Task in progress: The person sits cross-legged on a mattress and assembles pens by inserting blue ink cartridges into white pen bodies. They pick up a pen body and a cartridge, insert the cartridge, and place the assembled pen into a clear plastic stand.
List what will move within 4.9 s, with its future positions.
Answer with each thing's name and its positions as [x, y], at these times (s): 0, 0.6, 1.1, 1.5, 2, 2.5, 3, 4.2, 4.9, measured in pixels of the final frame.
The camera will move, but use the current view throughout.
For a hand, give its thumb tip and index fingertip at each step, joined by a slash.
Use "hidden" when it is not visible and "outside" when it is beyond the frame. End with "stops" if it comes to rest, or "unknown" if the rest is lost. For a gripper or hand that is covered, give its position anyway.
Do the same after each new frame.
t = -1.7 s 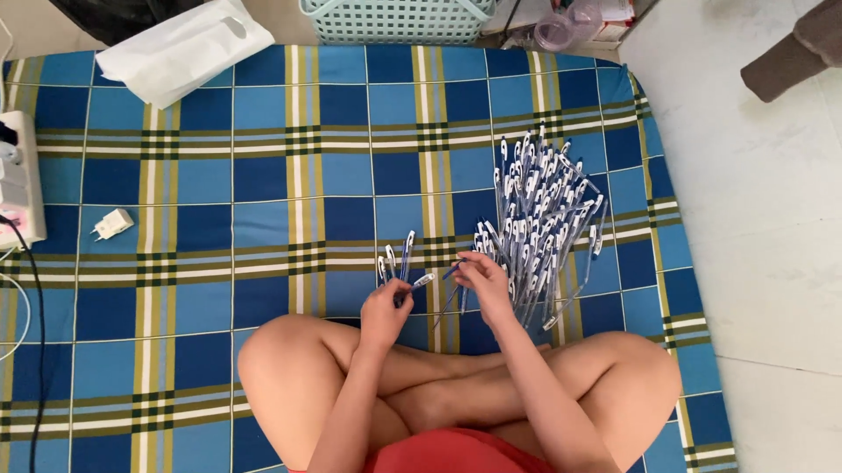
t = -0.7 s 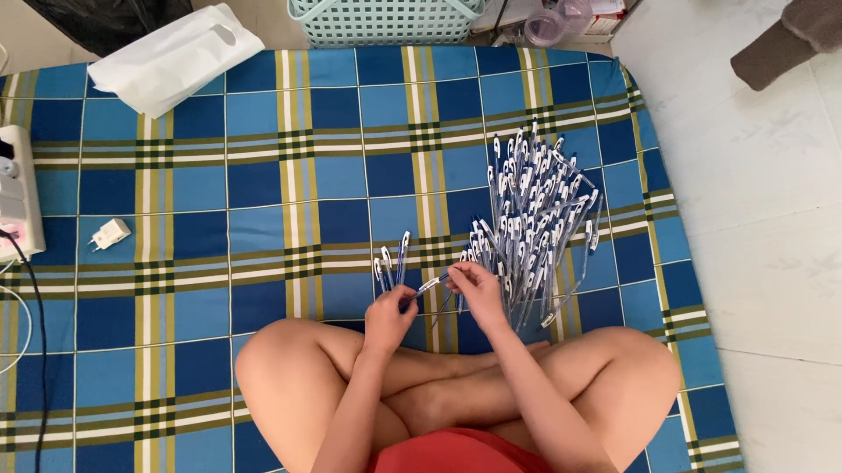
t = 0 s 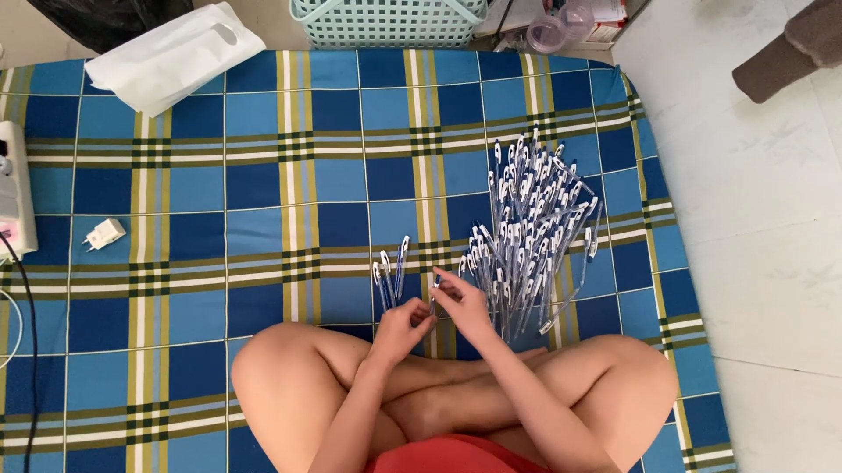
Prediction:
clear pen with white clip: [401, 263] [401, 263] [401, 263] [401, 263] [421, 261] [443, 291] [447, 295] [340, 275] [435, 300]
thin blue ink cartridge: hidden hidden hidden hidden [448, 295] [466, 275] [466, 276] hidden hidden
left hand: [435, 319]/[432, 312] [395, 293]/[393, 289] [398, 287]/[393, 288] [424, 301]/[422, 301] [416, 278]/[408, 266] [415, 301]/[420, 294] [414, 303]/[422, 296] [358, 281]/[350, 279] [420, 308]/[420, 302]
right hand: [432, 291]/[434, 269] [491, 234]/[507, 215] [440, 295]/[436, 287] [447, 279]/[457, 256] [445, 289]/[452, 270] [486, 260]/[504, 250] [484, 263]/[503, 249] [453, 309]/[463, 307] [464, 285]/[464, 281]

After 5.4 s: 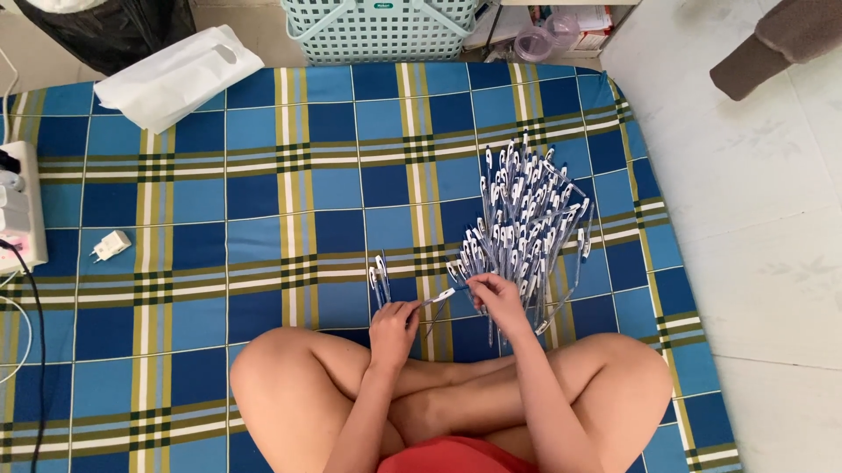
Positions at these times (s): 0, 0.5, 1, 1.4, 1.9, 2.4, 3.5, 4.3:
clear pen with white clip: [433, 300] [436, 300] [441, 300] [521, 244] hidden hidden hidden hidden
left hand: [415, 308]/[421, 304] [416, 307]/[420, 304] [429, 315]/[429, 310] [389, 297]/[378, 293] [383, 290]/[381, 291] [383, 292]/[380, 290] [386, 292]/[386, 284] [398, 286]/[401, 277]
right hand: [472, 284]/[469, 282] [469, 278]/[465, 288] [444, 291]/[442, 282] [506, 240]/[525, 232] [405, 282]/[404, 276] [388, 275]/[396, 278] [416, 241]/[411, 234] [403, 254]/[400, 248]

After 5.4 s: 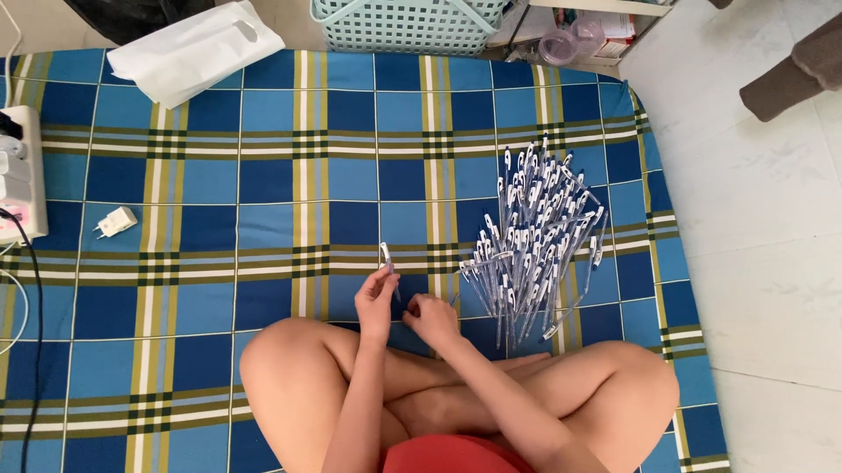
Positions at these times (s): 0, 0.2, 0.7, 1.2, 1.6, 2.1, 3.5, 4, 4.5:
clear pen with white clip: [391, 268] [402, 269] [428, 284] [433, 288] [441, 293] [544, 237] hidden hidden hidden
clear pen with white clip: [380, 278] [380, 278] [380, 278] [380, 278] [380, 278] [380, 278] [425, 294] [429, 300] [428, 301]
left hand: [395, 272]/[392, 263] [404, 280]/[402, 270] [422, 292]/[426, 282] [428, 295]/[431, 288] [436, 305]/[440, 296] [386, 300]/[366, 277] [426, 299]/[424, 282] [434, 301]/[431, 292] [430, 305]/[428, 298]
right hand: [403, 312]/[409, 311] [433, 285]/[434, 275] [454, 266]/[455, 263] [450, 264]/[453, 274] [449, 274]/[444, 267] [528, 235]/[551, 225] [463, 290]/[454, 289] [441, 310]/[446, 314] [439, 323]/[448, 328]

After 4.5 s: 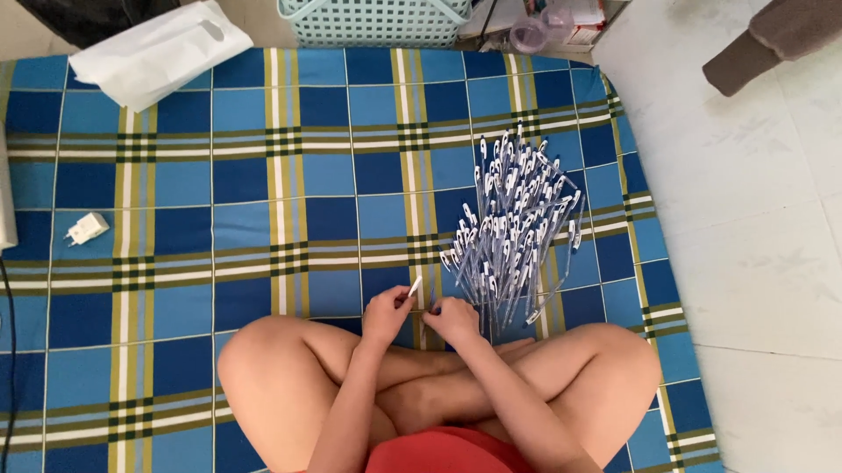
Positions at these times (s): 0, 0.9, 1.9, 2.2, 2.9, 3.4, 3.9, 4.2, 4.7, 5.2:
clear pen with white clip: [410, 293] [414, 298] [414, 286] [420, 293] [419, 296] [421, 298] [422, 299] stops
thin blue ink cartridge: [424, 317] [440, 278] hidden hidden hidden hidden hidden hidden hidden hidden
left hand: [415, 298]/[413, 291] [419, 303]/[420, 295] [412, 291]/[415, 275] [424, 299]/[426, 281] [421, 300]/[427, 283] [422, 301]/[430, 288] [427, 302]/[435, 287] [427, 303]/[435, 288] [426, 308]/[433, 289] [428, 310]/[428, 285]
right hand: [424, 314]/[434, 319] [452, 269]/[449, 272] [447, 275]/[442, 265] [451, 270]/[450, 269] [446, 271]/[445, 272] [453, 267]/[444, 277] [447, 269]/[441, 282] [452, 267]/[445, 279] [441, 277]/[434, 285] [431, 283]/[426, 284]

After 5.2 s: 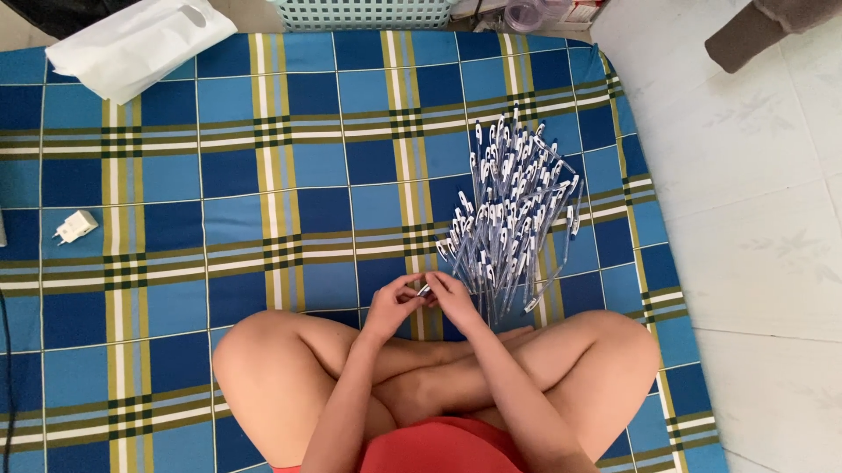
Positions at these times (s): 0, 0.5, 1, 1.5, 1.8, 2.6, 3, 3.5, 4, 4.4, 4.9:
clear pen with white clip: [424, 292] [441, 273] [433, 284] [430, 302] [432, 293] [431, 306] [431, 309] [430, 308] [420, 287] [421, 280] [423, 278]
pile of blue and white pens: [512, 208] [512, 208] [512, 208] [512, 208] [512, 208] [512, 208] [512, 208] [512, 208] [514, 205] [521, 195] [533, 195]
left hand: [425, 300]/[424, 275] [379, 261]/[398, 256] [433, 304]/[433, 293] [438, 311]/[439, 303] [436, 304]/[436, 296] [437, 307]/[441, 304] [438, 308]/[441, 306] [438, 307]/[441, 304] [425, 287]/[428, 286] [424, 281]/[432, 278] [426, 278]/[434, 276]
right hand: [428, 273]/[422, 274] [462, 253]/[453, 257] [428, 275]/[434, 255] [424, 281]/[424, 258] [439, 267]/[431, 266] [443, 260]/[443, 267] [448, 259]/[447, 269] [441, 262]/[441, 271] [432, 248]/[429, 237] [442, 229]/[446, 198] [481, 221]/[485, 191]

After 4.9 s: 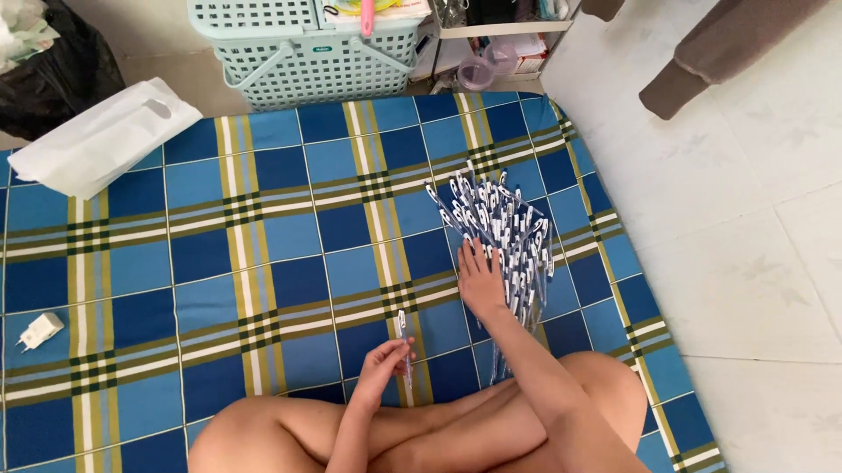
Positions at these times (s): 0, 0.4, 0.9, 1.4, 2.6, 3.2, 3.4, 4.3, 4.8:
clear pen with white clip: [404, 344] [407, 286] [433, 217] [458, 214] [383, 353] [393, 356] [401, 356] [415, 367] [413, 368]
left hand: [407, 345]/[415, 341] [411, 282]/[414, 285] [442, 219]/[439, 223] [462, 214]/[460, 217] [387, 347]/[389, 349] [396, 351]/[400, 347] [408, 360]/[407, 352] [415, 371]/[424, 367] [409, 368]/[423, 367]
right hand: [457, 276]/[457, 247] [477, 296]/[480, 308] [514, 345]/[497, 357] [514, 344]/[503, 346] [409, 386]/[409, 381] [411, 390]/[408, 384] [419, 391]/[414, 371] [435, 318]/[427, 323] [433, 317]/[426, 321]

